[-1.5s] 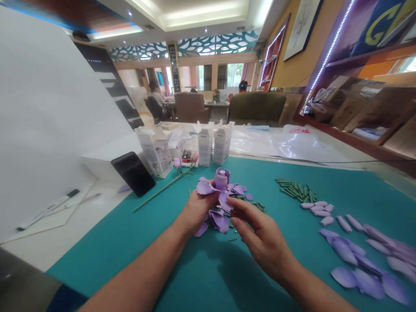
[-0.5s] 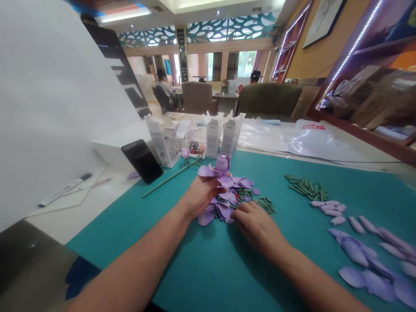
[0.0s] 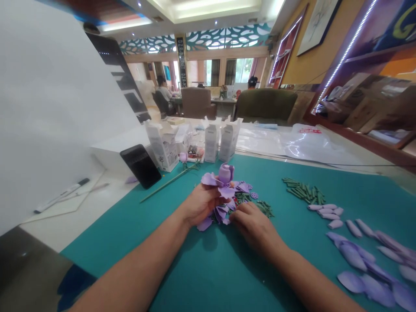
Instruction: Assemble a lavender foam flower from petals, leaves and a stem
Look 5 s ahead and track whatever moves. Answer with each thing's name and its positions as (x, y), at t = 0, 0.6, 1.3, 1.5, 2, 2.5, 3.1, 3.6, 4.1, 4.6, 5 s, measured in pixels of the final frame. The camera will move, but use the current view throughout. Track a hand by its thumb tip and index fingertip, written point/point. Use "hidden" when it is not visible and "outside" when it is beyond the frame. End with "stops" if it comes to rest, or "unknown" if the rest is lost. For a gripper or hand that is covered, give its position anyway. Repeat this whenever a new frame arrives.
lavender foam petal: (231, 214) (238, 206) (274, 193) (275, 198) (275, 208) (261, 223) (239, 237) (266, 196) (260, 200) (261, 198) (267, 197)
right hand: (233, 218)/(231, 224) (241, 208)/(236, 203) (276, 188)/(276, 194) (276, 193)/(277, 198) (271, 199)/(276, 203) (253, 215)/(261, 224) (236, 227)/(243, 237) (265, 190)/(268, 199) (262, 195)/(264, 203) (262, 193)/(264, 201) (268, 191)/(268, 199)

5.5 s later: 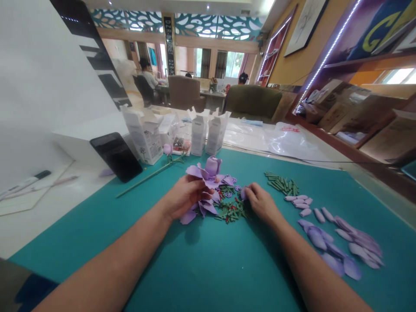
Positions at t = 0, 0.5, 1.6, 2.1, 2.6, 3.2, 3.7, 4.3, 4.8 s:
lavender flower head: (209, 172) (211, 175) (215, 184) (216, 186) (218, 186) (219, 188) (222, 185) stops
lavender foam petal: (244, 194) (248, 184) (232, 192) (230, 193) (230, 194) (228, 197) (230, 193) (226, 193) (226, 192)
left hand: (212, 181)/(213, 180) (215, 187)/(215, 181) (220, 196)/(224, 186) (219, 196)/(222, 189) (222, 196)/(224, 193) (223, 199)/(221, 196) (220, 191)/(220, 181) (223, 196)/(223, 185) (222, 196)/(224, 190)
right hand: (246, 188)/(248, 195) (250, 180)/(249, 186) (238, 194)/(232, 193) (237, 194)/(230, 193) (234, 198)/(229, 196) (234, 198)/(229, 200) (233, 197)/(231, 200) (233, 198)/(229, 197) (233, 201)/(228, 198)

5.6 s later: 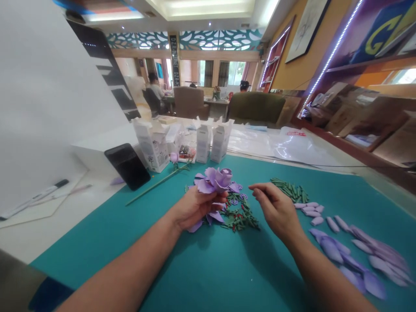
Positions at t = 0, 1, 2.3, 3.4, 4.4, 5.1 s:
right hand: (255, 191)/(248, 191) (237, 210)/(232, 211) (218, 226)/(211, 224) (242, 201)/(243, 202) (241, 201)/(244, 208) (241, 205)/(243, 216)

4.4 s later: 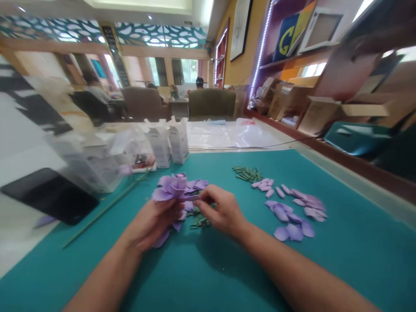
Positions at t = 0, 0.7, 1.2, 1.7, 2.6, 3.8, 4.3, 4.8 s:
lavender flower head: (172, 188) (175, 189) (175, 189) (176, 189) (176, 189) (179, 190) (177, 189) (157, 181)
lavender foam petal: (192, 197) (192, 202) (192, 202) (191, 202) (191, 204) (186, 206) (184, 208) (163, 198)
left hand: (180, 200)/(181, 194) (181, 200)/(182, 199) (183, 200)/(183, 199) (184, 200)/(185, 195) (184, 201)/(186, 195) (184, 200)/(179, 191) (182, 199)/(178, 191) (158, 190)/(157, 183)
right hand: (198, 201)/(202, 207) (200, 205)/(203, 215) (199, 204)/(202, 216) (198, 205)/(202, 217) (198, 206)/(201, 219) (189, 214)/(192, 219) (186, 219)/(186, 223) (211, 190)/(204, 190)

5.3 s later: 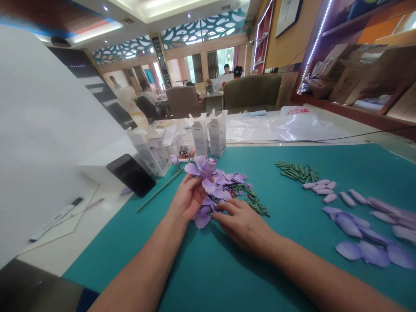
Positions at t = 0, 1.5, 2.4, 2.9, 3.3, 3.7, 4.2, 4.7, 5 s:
lavender flower head: (205, 170) (209, 173) (212, 175) (217, 181) (221, 182) stops
lavender foam petal: (209, 185) (214, 189) (212, 194) (217, 201) (220, 204) (221, 204) (222, 205) stops
lavender foam petal: (202, 220) hidden (227, 203) (231, 196) stops
left hand: (204, 177)/(201, 172) (207, 179)/(205, 174) (211, 180)/(211, 176) (218, 187)/(217, 179) (222, 189)/(219, 182) (221, 190)/(218, 182) (222, 192)/(220, 183) stops
right hand: (223, 221)/(212, 217) (216, 242)/(214, 232) (235, 210)/(229, 214) (240, 201)/(238, 205) stops

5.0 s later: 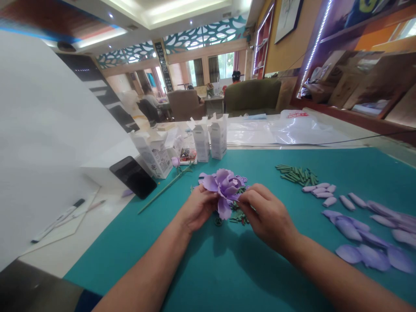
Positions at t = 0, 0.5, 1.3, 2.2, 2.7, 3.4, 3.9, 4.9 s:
lavender flower head: (224, 186) (224, 187) (225, 187) (226, 183) (225, 183) (191, 163) (196, 166) (201, 168)
lavender foam petal: (224, 210) (224, 210) (224, 211) (224, 202) (222, 202) (187, 180) (193, 182) (197, 184)
lavender foam petal: hidden hidden hidden hidden hidden (195, 215) (194, 218) (202, 235)
left hand: (224, 195)/(221, 188) (224, 196)/(220, 188) (225, 195)/(221, 189) (225, 192)/(223, 184) (227, 192)/(224, 182) (194, 172)/(190, 169) (196, 174)/(194, 171) (200, 178)/(198, 173)
right hand: (242, 201)/(240, 209) (242, 200)/(240, 209) (243, 200)/(241, 211) (243, 198)/(237, 201) (242, 200)/(235, 201) (238, 200)/(228, 198) (196, 250)/(189, 225) (208, 257)/(205, 247)

